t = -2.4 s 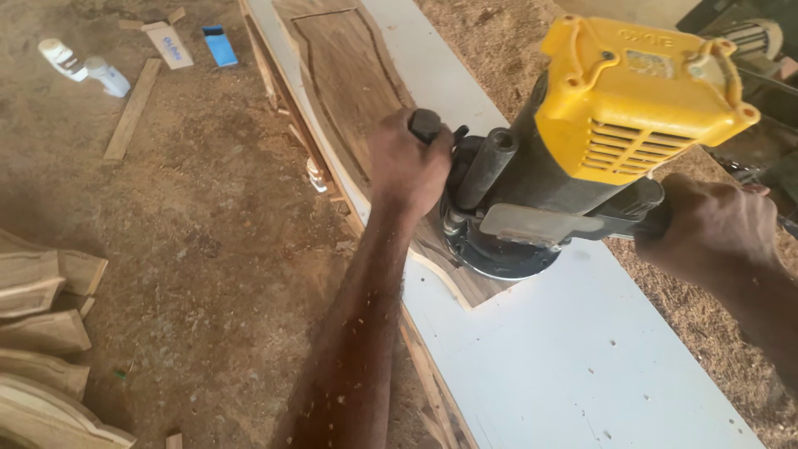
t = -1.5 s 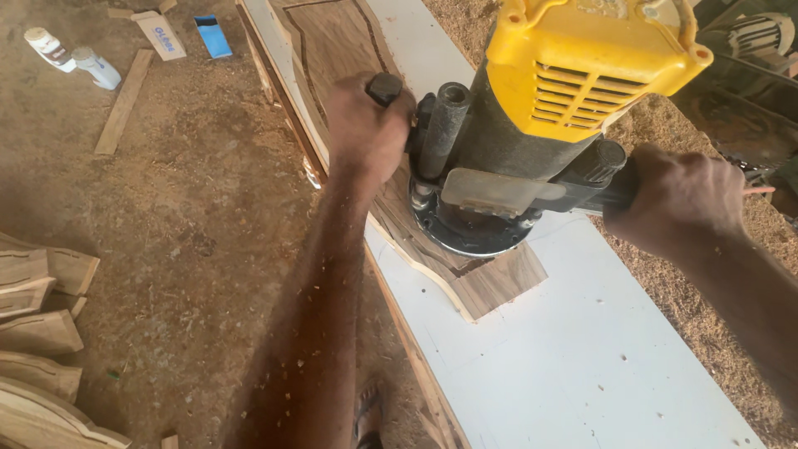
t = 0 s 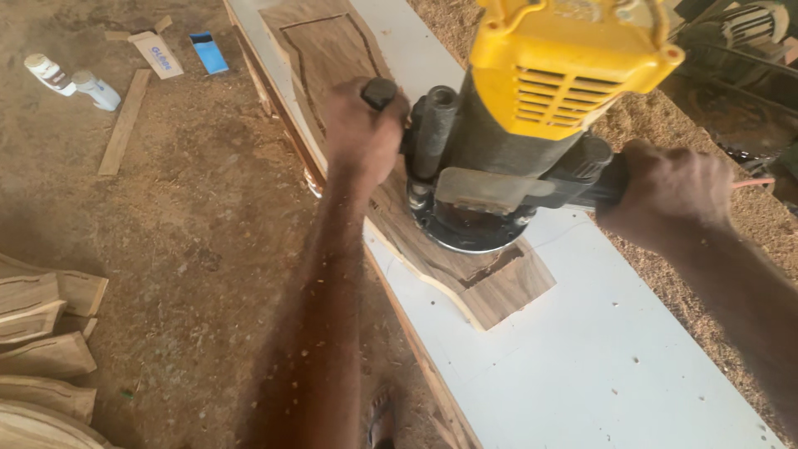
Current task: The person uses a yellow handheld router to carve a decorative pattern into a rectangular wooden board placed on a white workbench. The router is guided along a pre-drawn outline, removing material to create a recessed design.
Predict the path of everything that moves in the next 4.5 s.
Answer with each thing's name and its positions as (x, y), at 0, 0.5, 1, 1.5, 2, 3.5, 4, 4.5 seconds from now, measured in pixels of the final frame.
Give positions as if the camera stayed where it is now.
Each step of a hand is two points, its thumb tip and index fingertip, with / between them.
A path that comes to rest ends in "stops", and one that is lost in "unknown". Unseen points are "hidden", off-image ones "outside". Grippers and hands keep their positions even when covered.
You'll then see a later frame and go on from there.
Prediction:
yellow and black handheld router: (517, 127) (491, 113) (473, 104) (509, 152) (483, 103) (483, 123) stops
left hand: (403, 91)/(405, 102) (388, 79)/(388, 89) (380, 57)/(376, 76) (400, 108)/(396, 121) (383, 66)/(381, 77) (378, 87)/(373, 103) (382, 73)/(377, 87) (379, 83)/(374, 97)
right hand: (618, 182)/(633, 182) (591, 186)/(607, 168) (581, 174)/(597, 158) (603, 205)/(624, 197) (578, 179)/(594, 169) (581, 186)/(600, 179) (579, 192)/(601, 183) (579, 194)/(605, 187)

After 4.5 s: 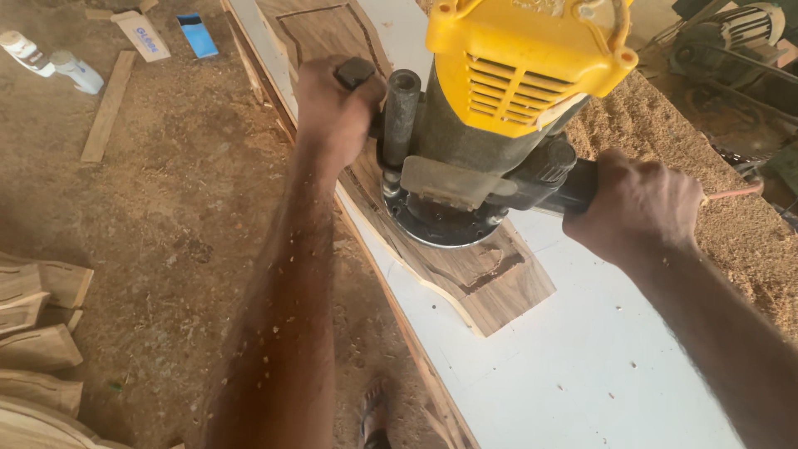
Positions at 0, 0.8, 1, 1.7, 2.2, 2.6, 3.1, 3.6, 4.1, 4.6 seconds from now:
yellow and black handheld router: (486, 122) (487, 100) (489, 118) (475, 95) (467, 89) (453, 77) (439, 76) (436, 78) (424, 85) (412, 89)
left hand: (380, 82)/(375, 96) (366, 79)/(361, 74) (367, 99)/(360, 98) (353, 85)/(353, 90) (350, 72)/(351, 77) (337, 64)/(337, 63) (321, 65)/(321, 72) (307, 68)/(309, 84) (298, 78)/(299, 94) (289, 83)/(289, 99)
right hand: (582, 197)/(609, 191) (580, 151)/(587, 134) (590, 155)/(597, 150) (573, 151)/(578, 128) (562, 133)/(575, 114) (556, 131)/(568, 112) (542, 117)/(551, 102) (539, 108)/(544, 93) (529, 110)/(536, 91) (522, 110)/(529, 94)

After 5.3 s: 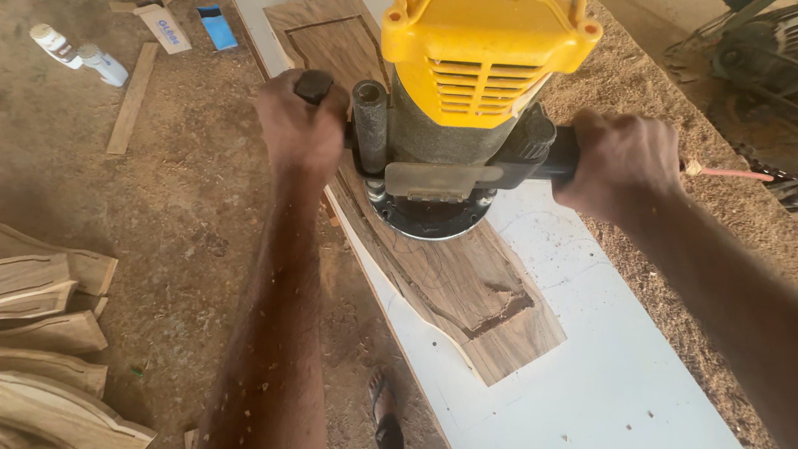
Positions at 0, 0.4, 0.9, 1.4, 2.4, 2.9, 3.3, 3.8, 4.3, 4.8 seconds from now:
yellow and black handheld router: (455, 117) (474, 125) (498, 137) (500, 136) (499, 117) (486, 114) (466, 117) (445, 121) (453, 120) (458, 120)
left hand: (333, 98)/(332, 102) (354, 87)/(350, 100) (376, 82)/(369, 87) (372, 89)/(366, 103) (347, 96)/(344, 110) (332, 104)/(331, 118) (317, 107)/(317, 127) (301, 117)/(297, 137) (303, 110)/(305, 129) (309, 114)/(308, 134)
right hand: (576, 171)/(584, 154) (584, 181)/(601, 176) (599, 202)/(625, 214) (600, 197)/(625, 208) (605, 160)/(621, 152) (600, 160)/(609, 150) (574, 144)/(587, 131) (564, 140)/(570, 122) (574, 138)/(584, 121) (577, 143)/(591, 123)

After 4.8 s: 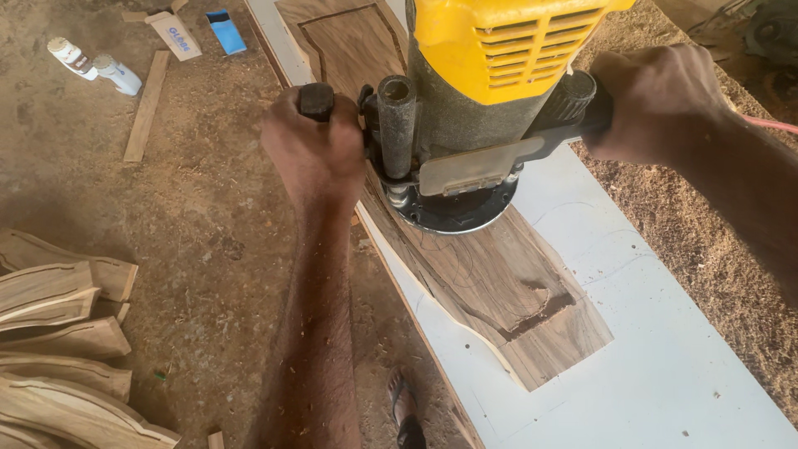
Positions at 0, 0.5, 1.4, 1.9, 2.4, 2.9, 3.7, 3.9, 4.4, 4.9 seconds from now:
yellow and black handheld router: (480, 102) (484, 102) (490, 108) (495, 112) (501, 113) (510, 114) (511, 118) (509, 121) (490, 125) (472, 128)
left hand: (334, 104)/(334, 123) (336, 98)/(335, 121) (344, 99)/(337, 124) (347, 107)/(340, 123) (350, 102)/(343, 122) (352, 103)/(347, 119) (353, 101)/(343, 121) (353, 101)/(345, 123) (343, 104)/(330, 127) (331, 109)/(322, 123)
right hand: (601, 119)/(615, 98) (606, 112)/(620, 99) (611, 120)/(627, 114) (616, 120)/(635, 122) (623, 133)/(640, 128) (637, 130)/(647, 129) (625, 123)/(644, 127) (629, 126)/(648, 129) (624, 127)/(635, 129) (611, 141)/(620, 126)

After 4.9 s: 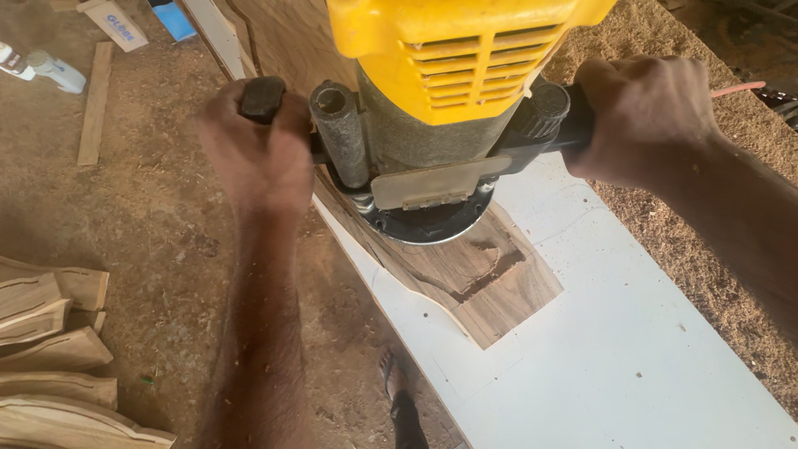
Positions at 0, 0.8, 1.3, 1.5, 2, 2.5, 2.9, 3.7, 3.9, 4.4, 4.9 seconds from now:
yellow and black handheld router: (443, 115) (425, 111) (475, 111) (500, 103) (499, 97) (472, 102) (457, 105) (449, 102) (445, 103) (471, 103) (470, 96)
left hand: (289, 105)/(281, 122) (271, 92)/(265, 115) (309, 95)/(303, 120) (317, 88)/(313, 113) (319, 93)/(314, 114) (307, 89)/(299, 114) (298, 91)/(287, 117) (292, 94)/(282, 118) (290, 90)/(280, 115) (307, 89)/(297, 110) (306, 89)/(297, 110)
right hand: (588, 118)/(596, 102) (569, 110)/(579, 100) (602, 116)/(616, 117) (627, 104)/(632, 111) (605, 109)/(627, 91) (595, 104)/(614, 103) (595, 116)/(609, 104) (592, 118)/(603, 99) (588, 121)/(594, 101) (606, 118)/(618, 116) (598, 108)/(607, 96)

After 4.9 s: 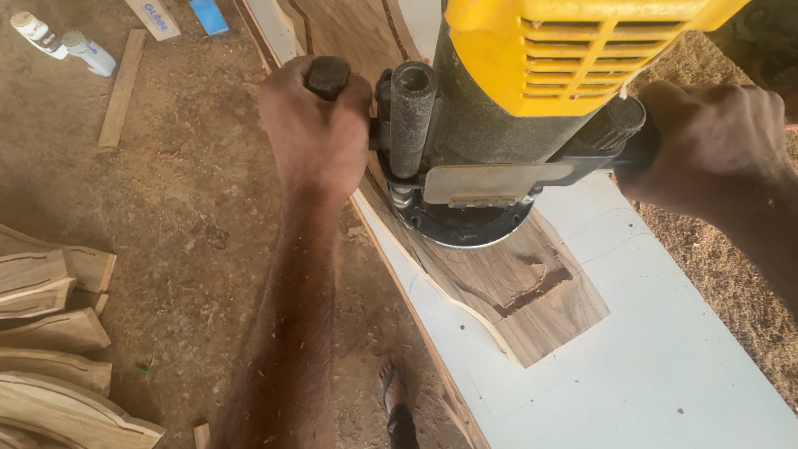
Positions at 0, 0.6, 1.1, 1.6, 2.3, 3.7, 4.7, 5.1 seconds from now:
yellow and black handheld router: (514, 112) (509, 113) (498, 116) (464, 122) (459, 131) (494, 172) (537, 77) (522, 56)
left hand: (349, 92)/(339, 111) (342, 94)/(330, 114) (334, 95)/(322, 119) (321, 108)/(309, 130) (317, 114)/(299, 139) (352, 154)/(341, 173) (382, 52)/(377, 63) (362, 39)/(361, 59)
right hand: (640, 136)/(652, 125) (638, 137)/(649, 129) (628, 140)/(638, 121) (602, 152)/(607, 137) (600, 148)/(607, 136) (634, 180)/(635, 173) (637, 149)/(661, 132) (618, 120)/(638, 113)

